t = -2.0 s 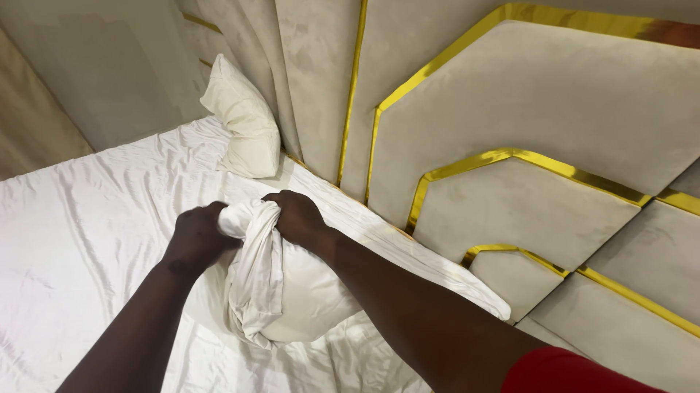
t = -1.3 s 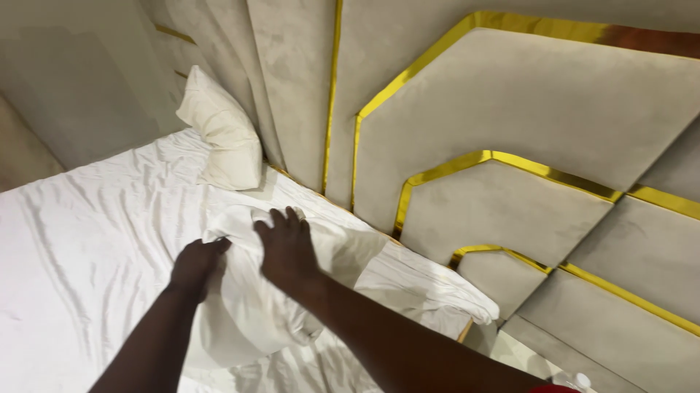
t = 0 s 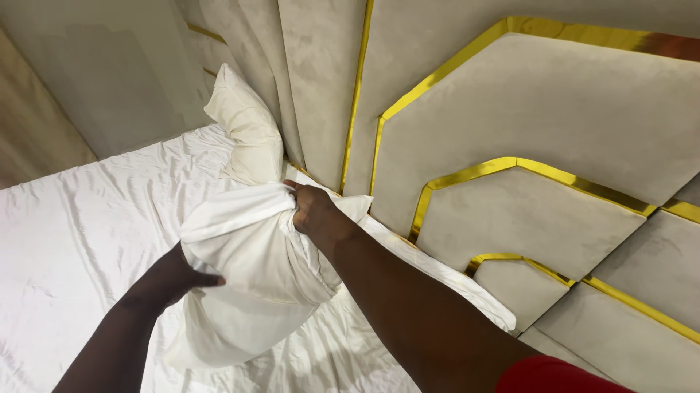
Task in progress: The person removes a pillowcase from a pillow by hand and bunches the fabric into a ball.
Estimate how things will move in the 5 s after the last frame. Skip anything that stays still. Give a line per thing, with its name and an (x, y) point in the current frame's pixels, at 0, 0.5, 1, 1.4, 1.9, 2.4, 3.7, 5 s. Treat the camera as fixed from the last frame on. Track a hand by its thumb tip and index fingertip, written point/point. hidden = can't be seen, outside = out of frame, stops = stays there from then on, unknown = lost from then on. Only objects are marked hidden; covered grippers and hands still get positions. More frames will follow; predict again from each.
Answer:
white pillowcase: (273, 229) (272, 243) (257, 244) (257, 218) (249, 217) (265, 203) (171, 161) (191, 187)
smooth white pillow: (257, 284) (264, 286) (252, 288) (236, 286) (230, 292) (216, 302) (199, 323) (204, 322)
left hand: (222, 276)/(212, 241) (211, 251)/(212, 254) (217, 262)/(214, 255) (185, 278)/(183, 260) (219, 238)/(191, 198) (195, 274)/(170, 241) (176, 262)/(164, 238) (170, 270)/(159, 259)
right hand: (296, 191)/(282, 182) (213, 266)/(209, 197) (224, 236)/(214, 212) (262, 173)/(265, 177) (248, 177)/(250, 185) (279, 161)/(282, 173) (172, 92)/(140, 97) (188, 154)/(193, 139)

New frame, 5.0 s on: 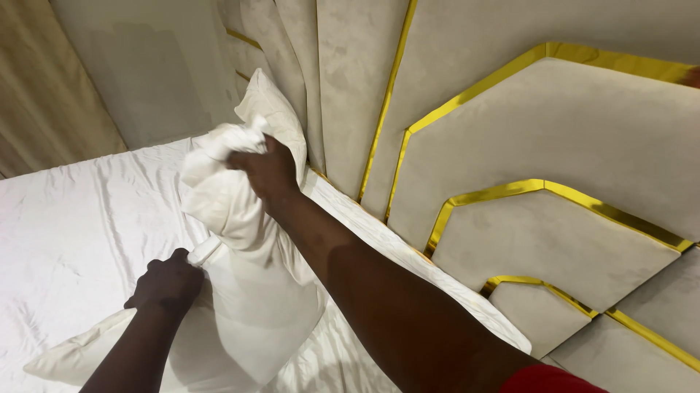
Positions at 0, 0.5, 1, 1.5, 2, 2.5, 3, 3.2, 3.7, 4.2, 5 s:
white pillowcase: (230, 191) (223, 259) (233, 260) (187, 238) (234, 264) (225, 263) (198, 212) (196, 182) (219, 203) (201, 120) (211, 280)
smooth white pillow: (224, 322) (223, 331) (223, 332) (230, 345) (212, 335) (214, 343) (228, 332) (232, 317) (229, 309) (267, 226) (291, 271)
left hand: (198, 267)/(187, 256) (201, 268)/(178, 262) (204, 279)/(178, 274) (211, 276)/(179, 273) (217, 271)/(180, 269) (212, 280)/(178, 274) (216, 280)/(200, 266) (217, 277)/(208, 258) (218, 237)/(198, 214) (222, 194)/(206, 185) (216, 290)/(228, 298)
right hand: (231, 160)/(236, 145) (216, 236)/(234, 217) (245, 241)/(260, 217) (196, 195)/(193, 188) (234, 229)/(252, 196) (217, 264)/(265, 250) (205, 194)/(216, 188) (205, 169)/(217, 153) (254, 162)/(250, 157) (257, 107)/(258, 105) (239, 261)/(245, 261)

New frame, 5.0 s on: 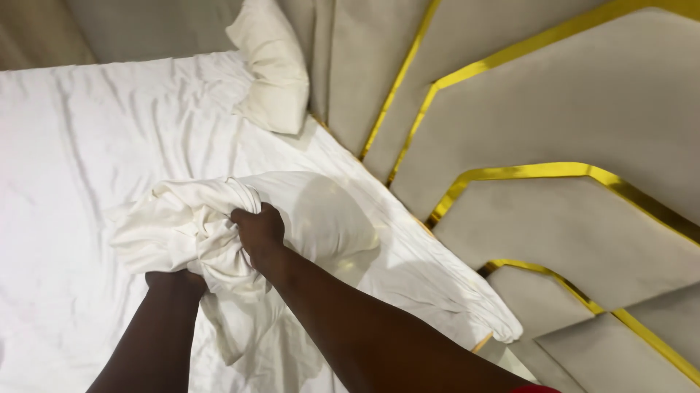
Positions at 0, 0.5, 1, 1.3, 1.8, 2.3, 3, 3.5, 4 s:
white pillowcase: (197, 231) (207, 309) (184, 298) (227, 326) outside hidden hidden hidden hidden
smooth white pillow: (284, 224) (282, 255) (282, 255) (282, 255) (282, 255) (282, 255) (282, 255) (282, 255) hidden
left hand: (202, 239)/(215, 248) (159, 289)/(196, 291) (149, 290)/(186, 277) (132, 317)/(197, 283) outside/(240, 373) unknown
right hand: (233, 213)/(239, 213) (206, 292)/(221, 277) (176, 283)/(190, 240) (210, 284)/(220, 272) (267, 357)/(279, 306) unknown

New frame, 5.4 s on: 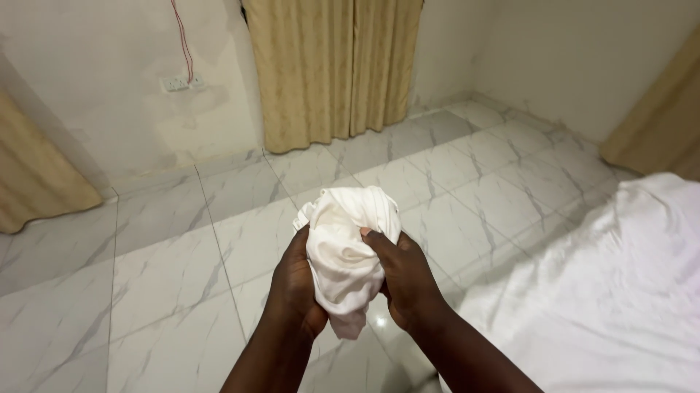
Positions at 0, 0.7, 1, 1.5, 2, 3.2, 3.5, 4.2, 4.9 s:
white pillowcase: (346, 253) (363, 133) (360, 109) (385, 79) (429, 56) (505, 43) (537, 43) (601, 45) (641, 39)
left hand: (311, 222)/(343, 220) (350, 125)/(367, 128) (351, 95)/(369, 101) (370, 78)/(379, 83) (420, 43)/(425, 52) (513, 30)/(516, 35) (546, 30)/(547, 35) (614, 32)/(615, 38) (653, 28)/(655, 32)
right hand: (368, 231)/(361, 228) (369, 105)/(374, 108) (371, 87)/(370, 96) (398, 74)/(396, 82) (447, 59)/(442, 63) (514, 37)/(519, 37) (545, 37)/(549, 37) (614, 36)/(617, 38) (653, 33)/(655, 36)

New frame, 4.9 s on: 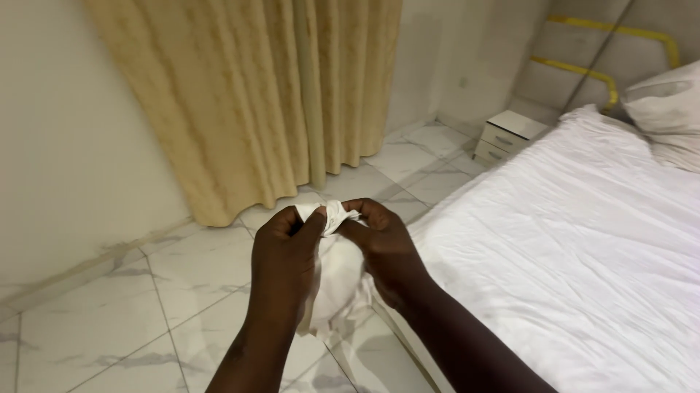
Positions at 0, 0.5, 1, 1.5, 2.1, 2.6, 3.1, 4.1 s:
white pillowcase: (334, 267) (311, 149) (325, 106) (315, 70) (339, 59) (386, 44) (411, 43) (442, 36)
left hand: (321, 216)/(330, 219) (294, 114)/(300, 127) (314, 85)/(317, 91) (318, 52)/(314, 59) (344, 38)/(342, 49) (391, 26)/(385, 36) (420, 27)/(416, 35) (453, 25)/(447, 31)
right hand: (338, 227)/(333, 219) (314, 110)/(308, 115) (327, 75)/(322, 81) (326, 49)/(323, 54) (350, 40)/(347, 43) (395, 28)/(392, 31) (423, 27)/(421, 30) (456, 23)/(454, 25)

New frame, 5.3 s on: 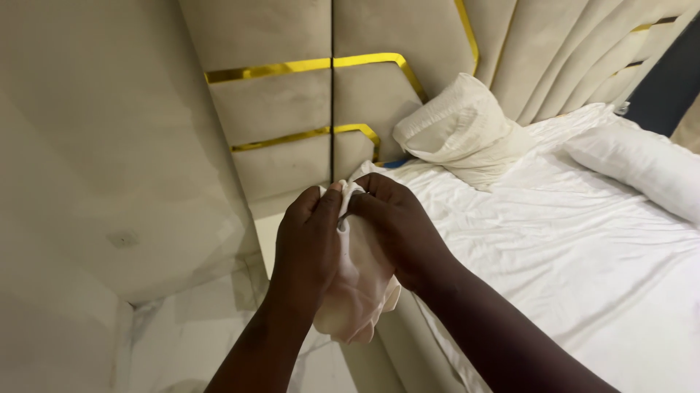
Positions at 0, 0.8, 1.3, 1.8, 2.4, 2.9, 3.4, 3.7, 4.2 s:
white pillowcase: (355, 267) (253, 104) (264, 59) (237, 70) (155, 72) (116, 87) (103, 113) (103, 113) hidden
left hand: (333, 187)/(335, 220) (256, 104)/(259, 106) (260, 77)/(261, 82) (237, 83)/(238, 92) (156, 88)/(155, 93) (114, 99)/(112, 103) (92, 104)/(94, 100) (118, 90)/(123, 85) (194, 75)/(198, 71)
right hand: (349, 198)/(340, 201) (268, 107)/(264, 105) (266, 69)/(263, 77) (236, 80)/(239, 87) (156, 86)/(161, 90) (118, 96)/(122, 100) (100, 97)/(96, 96) (121, 83)/(122, 84) (196, 70)/(198, 70)

